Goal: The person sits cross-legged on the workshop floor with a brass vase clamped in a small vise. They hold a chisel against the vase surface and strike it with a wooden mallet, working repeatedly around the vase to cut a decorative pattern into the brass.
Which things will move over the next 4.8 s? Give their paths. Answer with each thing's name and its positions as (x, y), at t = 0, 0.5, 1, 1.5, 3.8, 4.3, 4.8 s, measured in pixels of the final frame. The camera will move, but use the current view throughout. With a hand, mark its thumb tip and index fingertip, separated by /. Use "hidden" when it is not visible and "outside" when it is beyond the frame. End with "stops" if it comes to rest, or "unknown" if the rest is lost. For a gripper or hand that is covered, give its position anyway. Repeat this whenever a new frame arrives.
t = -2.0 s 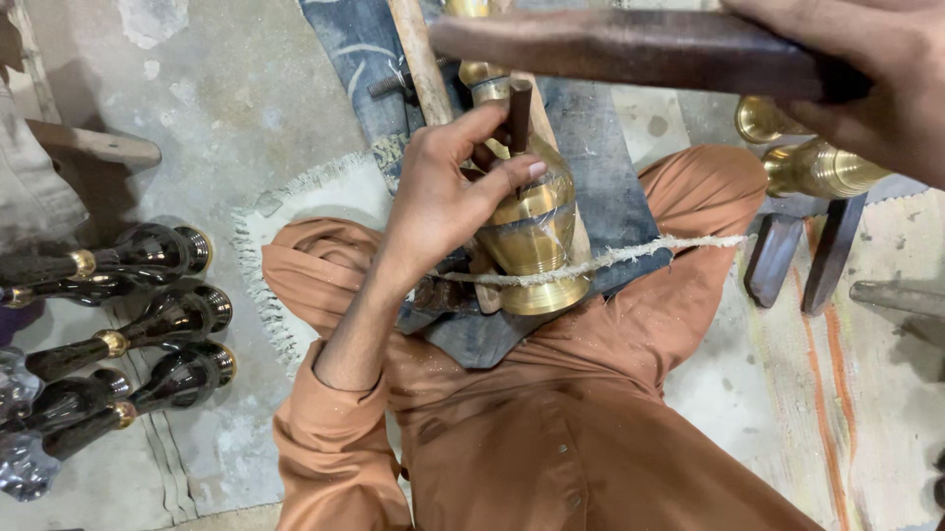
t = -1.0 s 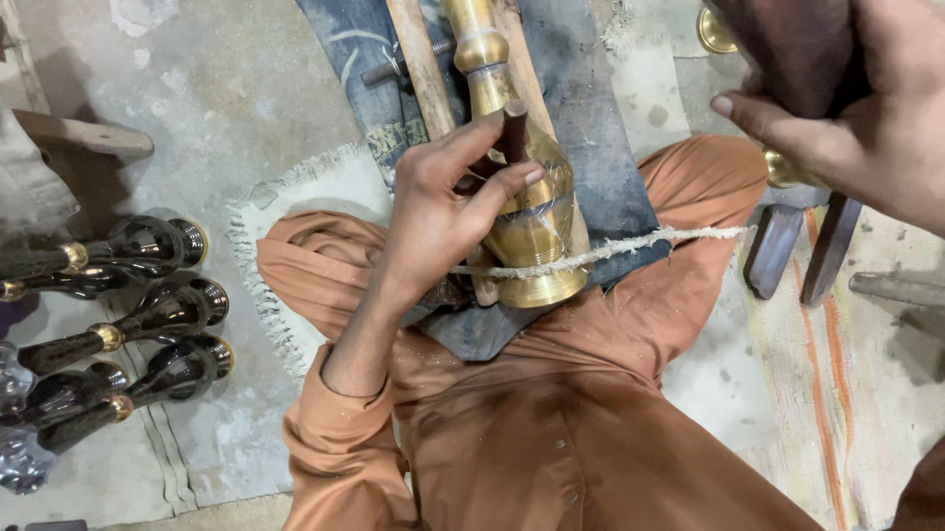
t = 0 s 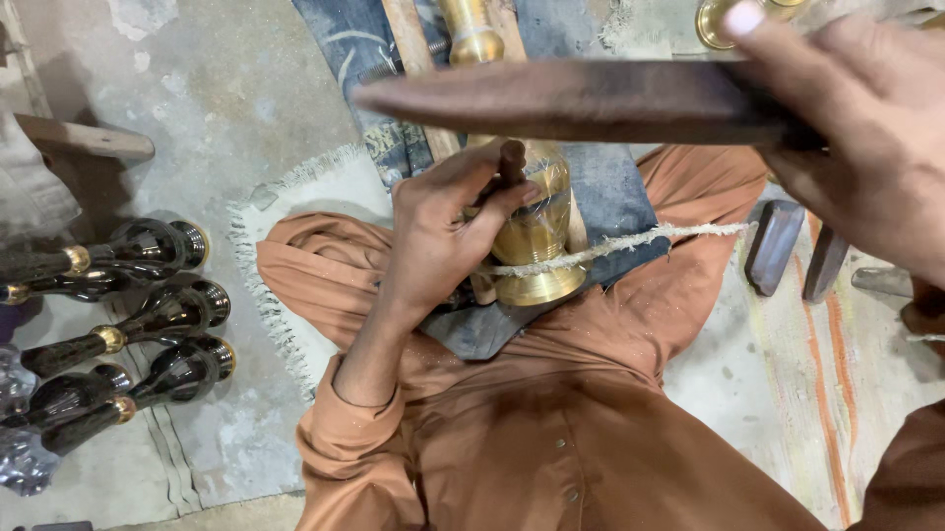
dark tapered wooden mallet: (620, 102) (715, 55) (627, 84) (622, 126) (536, 147) (450, 169) (442, 200)
small dark metal chisel: (509, 168) (508, 182) (510, 183) (511, 186) (453, 235) (452, 230) (429, 238)
left hand: (526, 190)/(511, 168) (522, 198)/(509, 172) (524, 198)/(511, 175) (519, 202)/(504, 186) (488, 210)/(473, 220) (490, 214)/(474, 224) (487, 238)/(464, 230)
right hand: (747, 133)/(747, 34) (735, 128)/outside (781, 128)/(756, 50) (725, 134)/(725, 17) (629, 106)/(523, 50) (627, 120)/(551, 53) (647, 130)/(527, 87)

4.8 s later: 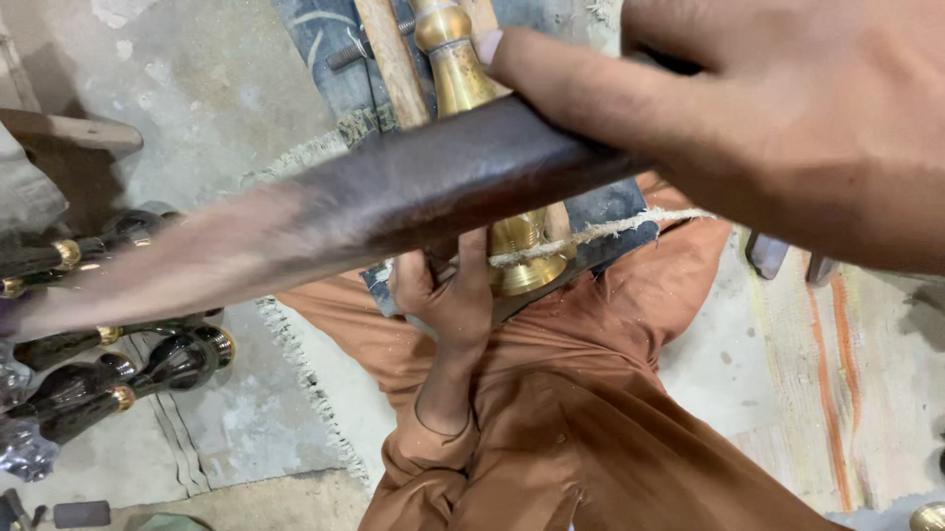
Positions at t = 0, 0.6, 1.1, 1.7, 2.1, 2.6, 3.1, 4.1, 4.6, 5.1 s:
dark tapered wooden mallet: (413, 189) (510, 141) (569, 139) (557, 185) (400, 252) (505, 252) (584, 200) (603, 187) (596, 209) (585, 194)
small dark metal chisel: (415, 226) (386, 237) (432, 226) hidden hidden hidden hidden hidden hidden hidden
left hand: (475, 225)/(452, 217) (416, 231)/(366, 218) (470, 222)/(439, 216) (460, 250)/(450, 242) (466, 243)/(454, 246) (476, 251)/(468, 247) (472, 258)/(467, 246) (470, 253)/(461, 238) (472, 255)/(472, 229) (471, 256)/(471, 232)
right hand: (626, 110)/(496, 68) (662, 97)/(640, 19) (694, 47)/(691, 36) (632, 145)/(596, 83) (626, 155)/(560, 111) (665, 162)/(569, 130) (683, 125)/(577, 127) (705, 109)/(712, 87) (741, 139)/(714, 58) (715, 126)/(674, 70)

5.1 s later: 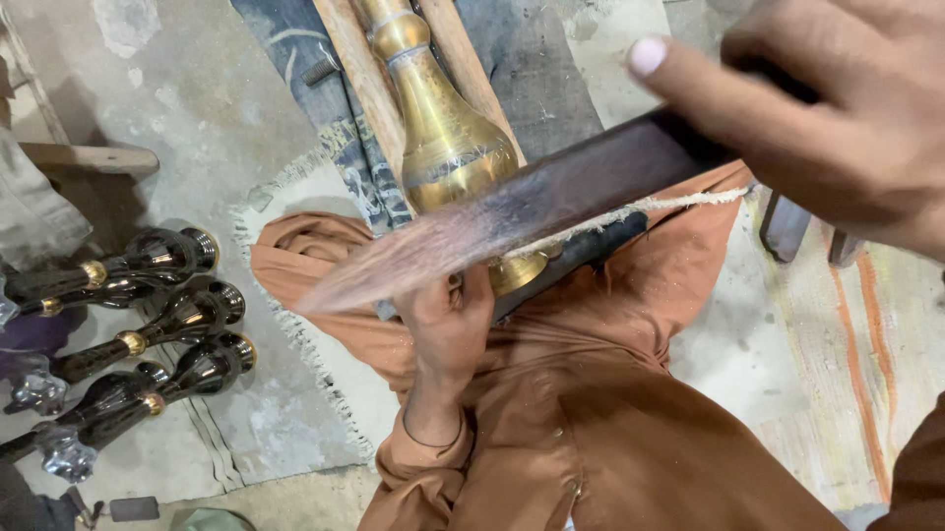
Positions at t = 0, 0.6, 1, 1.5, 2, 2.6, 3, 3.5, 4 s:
dark tapered wooden mallet: (569, 189) (401, 174) (494, 251) (511, 258) (576, 234) (640, 138) (628, 12) (480, 69) (411, 45)
small dark metal chisel: hidden hidden hidden hidden hidden (386, 200) (438, 175) (432, 182) (430, 187)
left hand: (468, 256)/(464, 232) (480, 258)/(473, 236) (495, 267)/(479, 240) (500, 264)/(492, 241) (516, 265)/(498, 235) (432, 206)/(380, 168) (464, 185)/(439, 141) (458, 189)/(438, 172) (458, 190)/(437, 169)
right hand: (701, 108)/(646, 56) (715, 124)/(658, 57) (675, 148)/(616, 74) (710, 163)/(639, 103) (704, 172)/(648, 121) (813, 108)/(817, 18) (757, 66)/outside (694, 44)/(688, 9) (682, 50)/(683, 17)

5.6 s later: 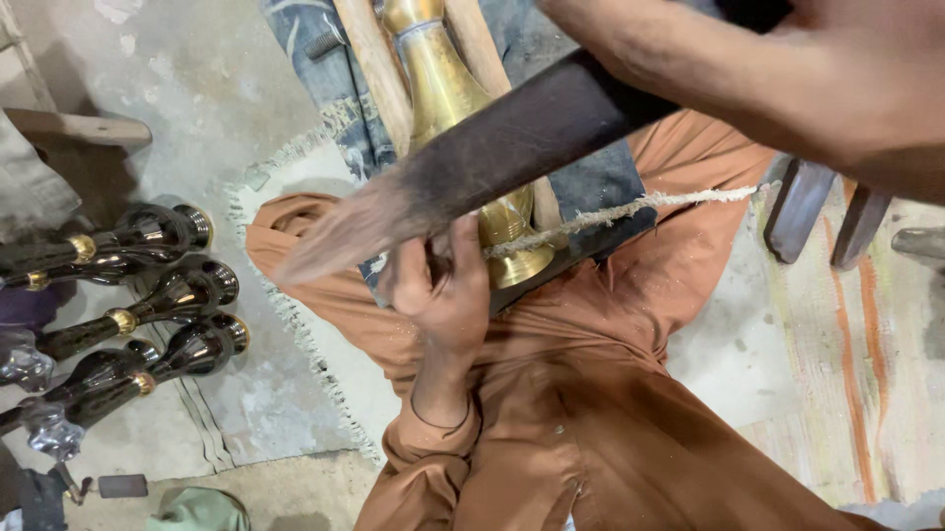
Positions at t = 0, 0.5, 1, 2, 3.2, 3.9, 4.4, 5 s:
dark tapered wooden mallet: (532, 130) (538, 150) (546, 174) (614, 197) (618, 123) (596, 145) (586, 162) (539, 191)
small dark metal chisel: (442, 245) (442, 270) hidden hidden (474, 195) hidden hidden hidden
left hand: (459, 205)/(435, 198) (457, 227)/(444, 216) (468, 233)/(451, 223) (492, 241)/(457, 208) (485, 203)/(468, 178) (489, 203)/(480, 179) (484, 220)/(487, 197) (482, 232)/(489, 221)

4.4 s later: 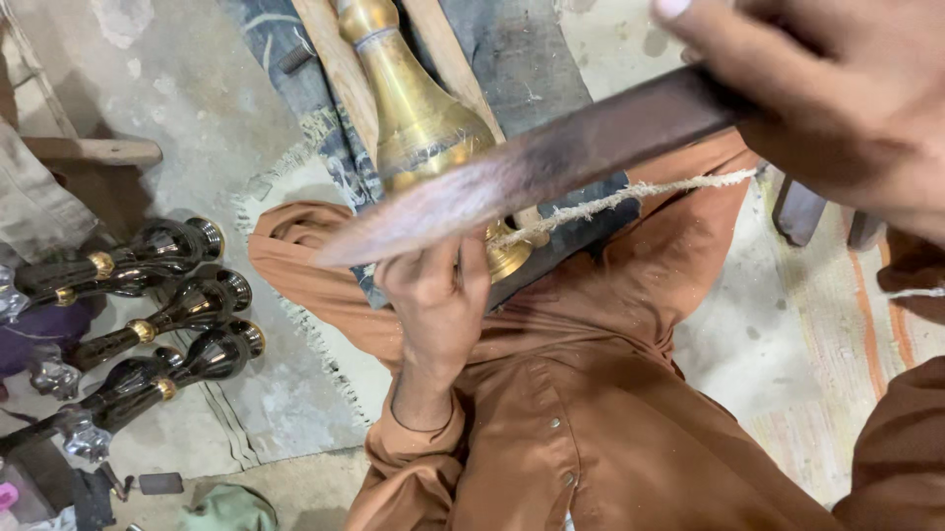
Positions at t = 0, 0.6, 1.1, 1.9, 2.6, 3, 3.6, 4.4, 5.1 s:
dark tapered wooden mallet: (569, 155) (516, 187) (558, 174) (430, 46) (613, 36) (771, 149) (769, 256) (747, 330) (719, 311)
small dark metal chisel: hidden hidden hidden (429, 223) (419, 190) (517, 140) (577, 217) (575, 239) (564, 241)
left hand: (472, 218)/(471, 195) (474, 230)/(479, 218) (476, 228)/(474, 213) (456, 212)/(421, 207) (441, 203)/(431, 178) (523, 187)/(554, 100) (531, 244)/(617, 236) (532, 243)/(603, 253) (522, 247)/(606, 259)
right hand: (729, 71)/(664, 35) (667, 123)/(621, 44) (692, 89)/(633, 45) (526, 192)/(513, 110) (600, 185)/(603, 123) (650, 286)/(692, 223) (643, 290)/(727, 240) (661, 299)/(788, 306) (663, 287)/(774, 318)

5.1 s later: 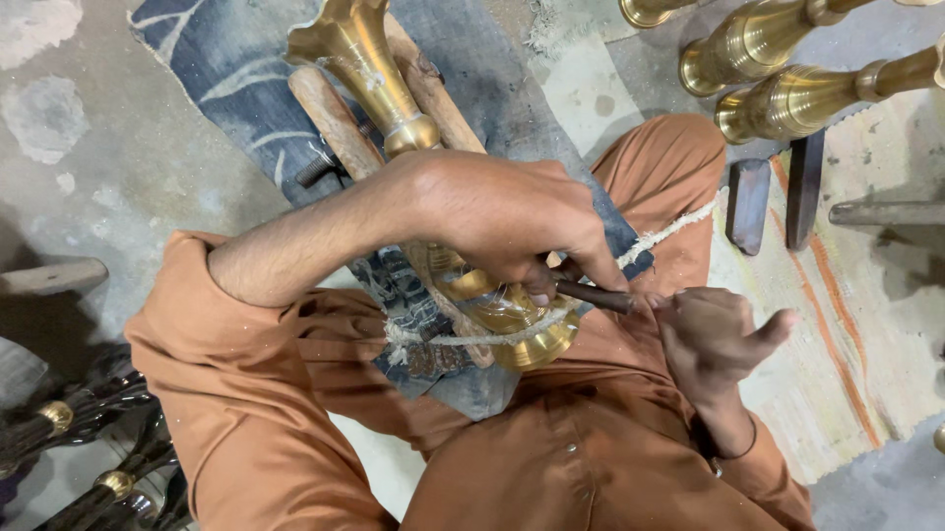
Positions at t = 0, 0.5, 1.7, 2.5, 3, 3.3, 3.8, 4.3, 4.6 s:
dark tapered wooden mallet: (712, 324) (733, 336) (672, 323) (757, 316) (813, 302) (825, 252) (657, 201) (804, 51) (632, 69)
small dark metal chisel: (585, 294) (579, 293) (567, 295) (560, 295) (548, 282) (546, 272) (527, 237) (514, 208) (482, 199)
left hand: (544, 306)/(629, 305) (533, 305)/(618, 298) (532, 312)/(618, 299) (524, 310)/(600, 296) (514, 300)/(589, 273) (515, 294)/(584, 258) (518, 272)/(544, 231) (514, 240)/(529, 169) (497, 230)/(495, 178)
right hand: (650, 310)/(767, 325) (665, 298)/(778, 301) (667, 306)/(755, 336) (675, 288)/(804, 278) (680, 271)/(800, 259) (698, 258)/(810, 218) (727, 216)/(751, 155) (697, 153)/(746, 16) (752, 125)/(747, 18)

